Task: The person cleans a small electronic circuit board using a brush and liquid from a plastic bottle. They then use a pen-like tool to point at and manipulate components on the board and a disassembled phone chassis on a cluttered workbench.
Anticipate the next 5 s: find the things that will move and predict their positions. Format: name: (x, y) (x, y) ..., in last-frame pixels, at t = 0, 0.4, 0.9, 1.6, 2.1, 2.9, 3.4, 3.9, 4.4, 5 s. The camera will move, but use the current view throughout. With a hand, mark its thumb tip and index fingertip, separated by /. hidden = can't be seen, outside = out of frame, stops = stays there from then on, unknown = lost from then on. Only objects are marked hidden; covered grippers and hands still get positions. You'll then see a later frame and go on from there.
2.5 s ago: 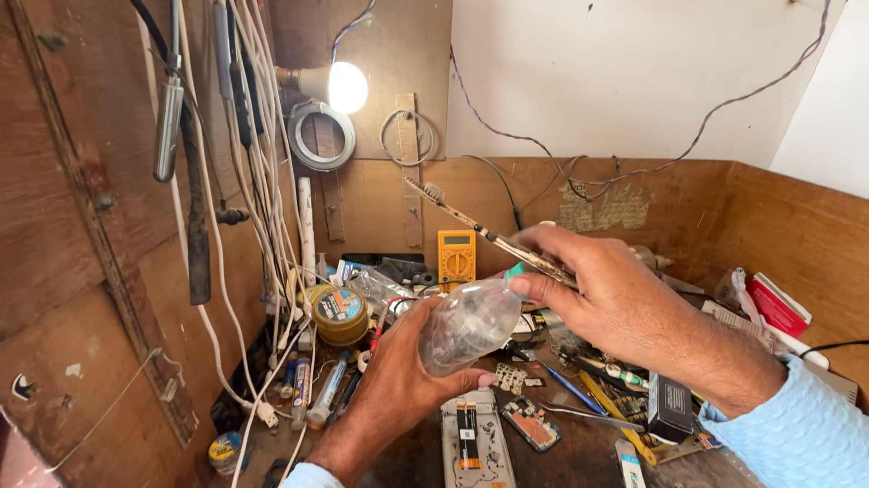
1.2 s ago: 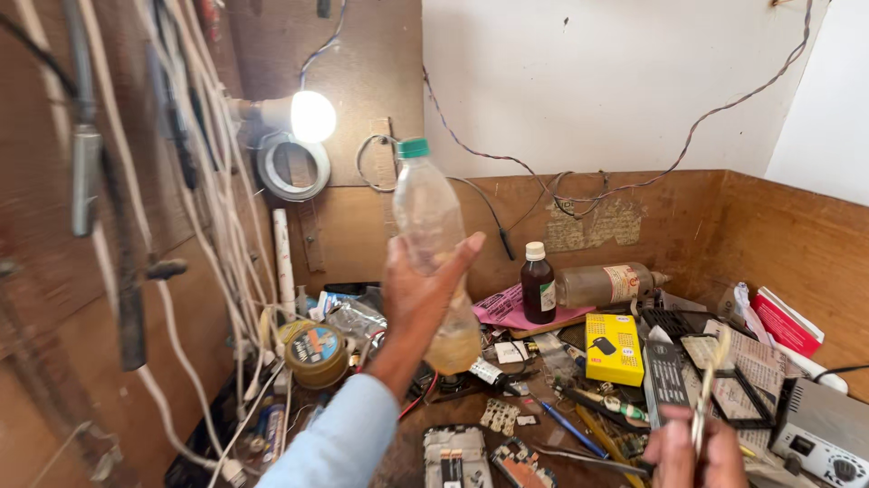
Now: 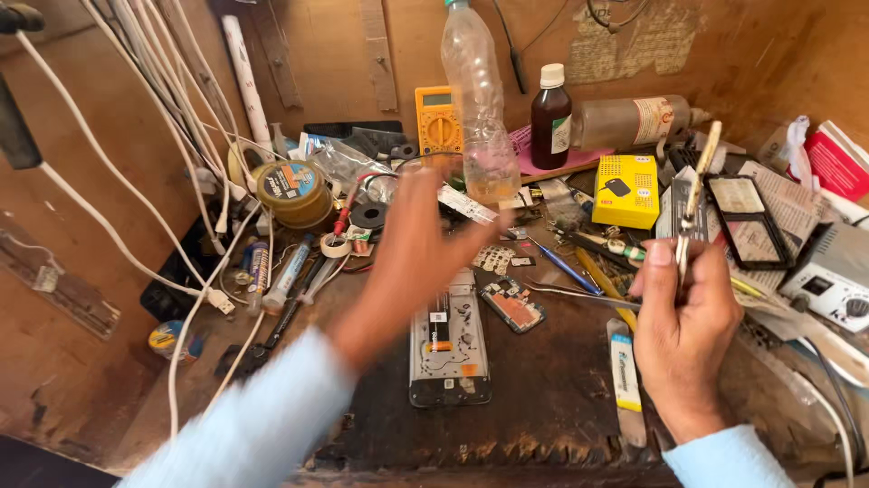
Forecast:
worn cream toothbrush: (690, 210) (654, 233) (636, 229) (618, 226) (592, 268) (570, 308) (560, 327) (584, 313) (582, 308) (568, 326)
small circuit board with copper patch: (513, 304) (513, 304) (513, 302) (497, 316) (503, 280) (504, 283) (507, 283) (511, 284) stops
disassembled phone chassis: (448, 342) (427, 308) (390, 293) (372, 302) stops
left hand: (501, 225)/(455, 175) (457, 357)/(429, 288) (510, 309)/(502, 271) (497, 331)/(482, 280) (488, 275)/(498, 252) (485, 283)/(494, 254) (487, 285)/(499, 259) (490, 289)/(501, 259) stops
right hand: (659, 248)/(656, 255) (636, 260)/(647, 272) (623, 255)/(635, 258) (618, 261)/(626, 261) (598, 292)/(601, 275) (597, 346)/(581, 309) (601, 366)/(577, 328) (610, 342)/(601, 307) (608, 345)/(593, 307) (598, 359)/(572, 309)

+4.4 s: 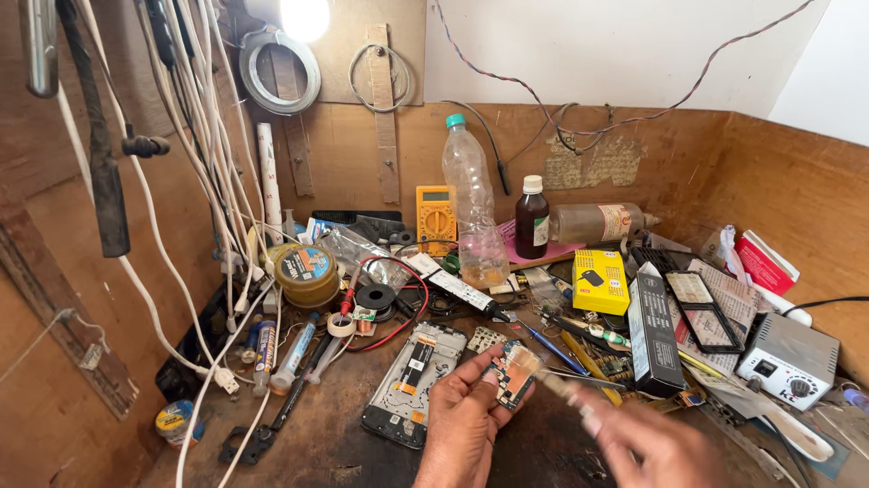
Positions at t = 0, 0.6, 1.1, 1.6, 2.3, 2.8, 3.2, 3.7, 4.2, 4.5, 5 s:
worn cream toothbrush: (573, 394) (565, 411) (566, 399) (543, 386) (538, 389) (524, 392) (528, 392) (540, 384) (532, 388) (525, 398) (561, 389)
small circuit board with copper patch: (512, 374) (516, 374) (506, 356) (492, 346) (493, 349) stops
left hand: (494, 376)/(504, 347) (495, 373)/(507, 348) (498, 349)/(507, 338) (481, 344)/(482, 322) (481, 347)/(483, 328) (480, 351)/(482, 331) (478, 351)/(480, 334) (474, 354)/(479, 333) (470, 350)/(484, 333) (469, 351)/(490, 340) (476, 347)/(499, 340)
right hand: (599, 430)/(583, 393) (593, 443)/(567, 395) (585, 430)/(562, 382) (559, 420)/(537, 367) (553, 422)/(535, 364) (547, 431)/(527, 380) (553, 431)/(533, 381) (545, 420)/(532, 365) (540, 432)/(529, 373) (536, 427)/(522, 374) (564, 421)/(550, 365)

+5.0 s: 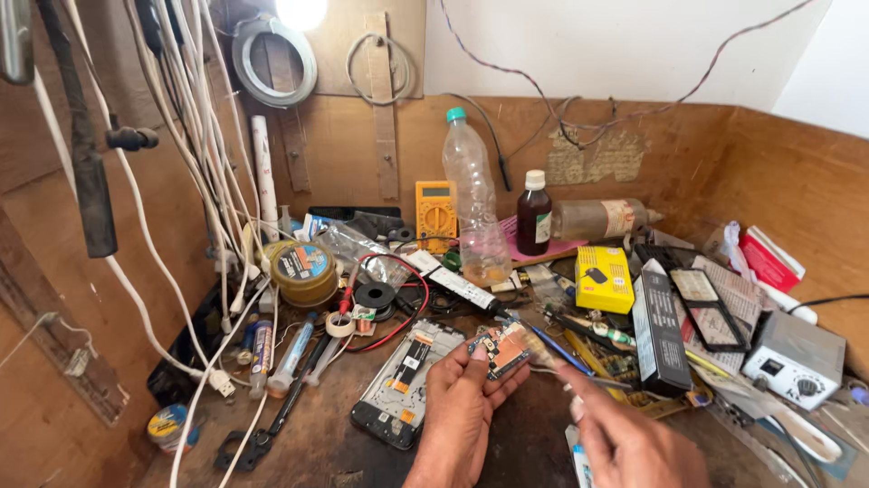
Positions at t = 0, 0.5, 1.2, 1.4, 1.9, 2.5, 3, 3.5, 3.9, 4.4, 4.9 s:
worn cream toothbrush: (570, 386) (561, 382) (562, 375) (563, 373) (567, 378) (572, 394) (569, 390) (570, 394) (580, 363) (568, 352) (569, 392)
small circuit board with copper patch: (500, 351) (509, 352) (512, 356) (509, 359) (515, 359) (511, 358) (506, 356) (505, 355) (514, 359) (497, 364) (501, 365)
left hand: (482, 344)/(505, 337) (489, 348)/(512, 338) (492, 351)/(513, 341) (493, 353)/(514, 343) (493, 354)/(513, 343) (490, 355)/(512, 348) (486, 351)/(507, 343) (487, 349)/(510, 344) (488, 350)/(498, 346) (468, 333)/(501, 334) (455, 333)/(510, 328)
right hand: (573, 419)/(559, 361) (574, 411)/(556, 356) (563, 397)/(554, 345) (564, 396)/(554, 348) (569, 399)/(560, 344) (587, 425)/(570, 365) (576, 423)/(560, 371) (582, 426)/(570, 379) (546, 367)/(544, 367) (544, 360)/(543, 351) (577, 418)/(574, 375)

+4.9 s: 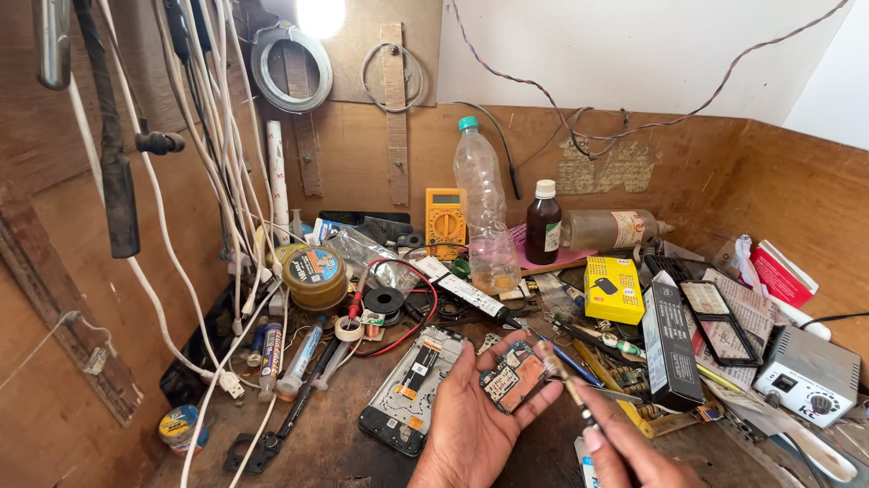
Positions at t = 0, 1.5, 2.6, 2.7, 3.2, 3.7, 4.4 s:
worn cream toothbrush: (580, 404) (557, 399) (585, 401) (581, 398) (561, 408) (545, 424) (537, 440)
small circuit board with copper patch: (512, 375) (517, 376) (530, 382) (529, 380) (512, 374) stops
left hand: (465, 341)/(521, 337) (530, 380)/(539, 350) (532, 379)/(542, 352) (531, 378)/(541, 353) (498, 358)/(523, 339) (489, 356)/(522, 339) (478, 353)/(519, 340)
right hand: (588, 431)/(585, 387) (574, 419)/(559, 368) (598, 420)/(583, 373) (597, 432)/(576, 376) (584, 449)/(572, 402) (563, 451)/(535, 409) (576, 468)/(540, 421)

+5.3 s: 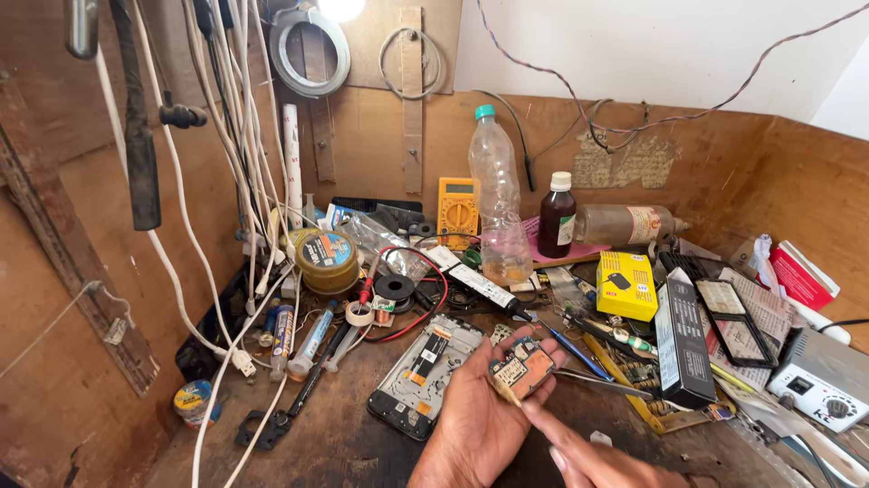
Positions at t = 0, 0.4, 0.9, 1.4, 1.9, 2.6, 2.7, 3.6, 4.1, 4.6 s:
worn cream toothbrush: (543, 431) (550, 426) (540, 409) (545, 424) (619, 392) (608, 383) (601, 381) hidden hidden (590, 394)
left hand: (486, 337)/(533, 329) (483, 337)/(537, 335) (473, 337)/(539, 335) (469, 337)/(536, 333) (481, 332)/(539, 338) (529, 374)/(536, 357) (530, 374)/(537, 357) (542, 374)/(549, 360) (538, 376)/(546, 361) (534, 372)/(538, 354)
right hand: (566, 461)/(546, 425) (579, 469)/(559, 425) (562, 445)/(545, 398) (563, 458)/(547, 412) (630, 418)/(643, 387) (612, 389)/(632, 357) (607, 366)/(629, 370) (545, 298)/(555, 307) (540, 298)/(553, 304) (648, 289)/(660, 296)

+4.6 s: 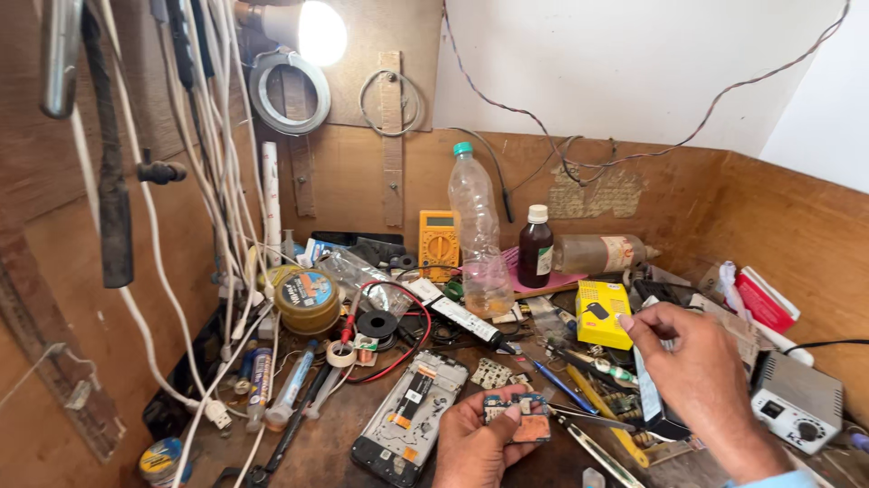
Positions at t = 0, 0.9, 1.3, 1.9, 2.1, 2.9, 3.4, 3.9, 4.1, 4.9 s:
small circuit board with copper patch: (517, 416) (492, 403) (494, 402) (500, 402) (500, 402) (499, 400) (499, 408) (503, 414) stops
green and white toothbrush: (604, 367) (589, 353) (585, 355) (587, 354) (590, 347) (598, 444) (577, 400) (565, 435) (560, 423) (549, 420)
left hand: (518, 408)/(522, 388) (494, 398)/(497, 376) (494, 394)/(496, 382) (497, 397)/(500, 384) (498, 396)/(501, 383) (498, 393)/(499, 377) (500, 398)/(507, 386) (499, 405)/(506, 393) stops
right hand: (624, 321)/(636, 327) (601, 368)/(599, 348) (604, 367)/(604, 363) (601, 368)/(598, 348) (601, 362)/(591, 337) (589, 453)/(618, 473) (572, 412)/(587, 402) (567, 452)/(561, 409) (569, 429)/(561, 420) (555, 426)/(539, 384)

